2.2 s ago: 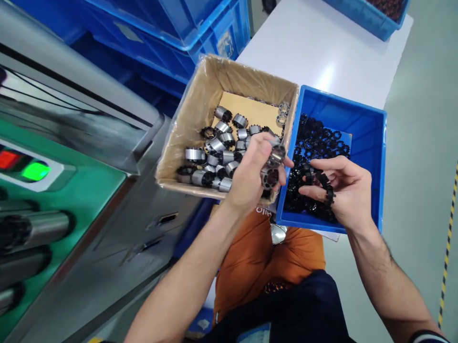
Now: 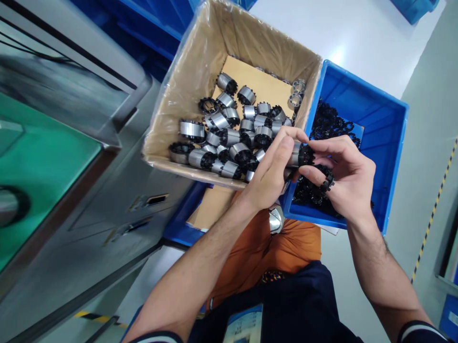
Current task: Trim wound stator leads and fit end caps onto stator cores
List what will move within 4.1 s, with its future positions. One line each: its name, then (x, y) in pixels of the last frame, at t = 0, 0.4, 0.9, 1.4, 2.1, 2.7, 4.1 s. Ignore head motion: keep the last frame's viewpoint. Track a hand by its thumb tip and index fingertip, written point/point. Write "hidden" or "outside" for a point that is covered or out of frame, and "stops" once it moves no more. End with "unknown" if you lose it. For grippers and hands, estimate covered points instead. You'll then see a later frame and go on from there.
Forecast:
silver stator core: (288, 174) (279, 166) (267, 153) (290, 160) (292, 155) (295, 159) hidden
black plastic end cap: hidden hidden hidden hidden (333, 166) (306, 164) (299, 170)
black plastic end cap: hidden hidden hidden hidden (339, 181) (327, 174) (316, 184)
left hand: (293, 130)/(304, 149) (312, 144)/(311, 145) (299, 150)/(280, 100) (288, 122)/(307, 164) (297, 131)/(303, 155) (297, 143)/(317, 141) unknown
right hand: (294, 172)/(306, 147) (293, 168)/(302, 155) (303, 187)/(295, 178) (305, 185)/(299, 177) (324, 176)/(332, 159) (312, 161)/(306, 157) (303, 170)/(294, 170)

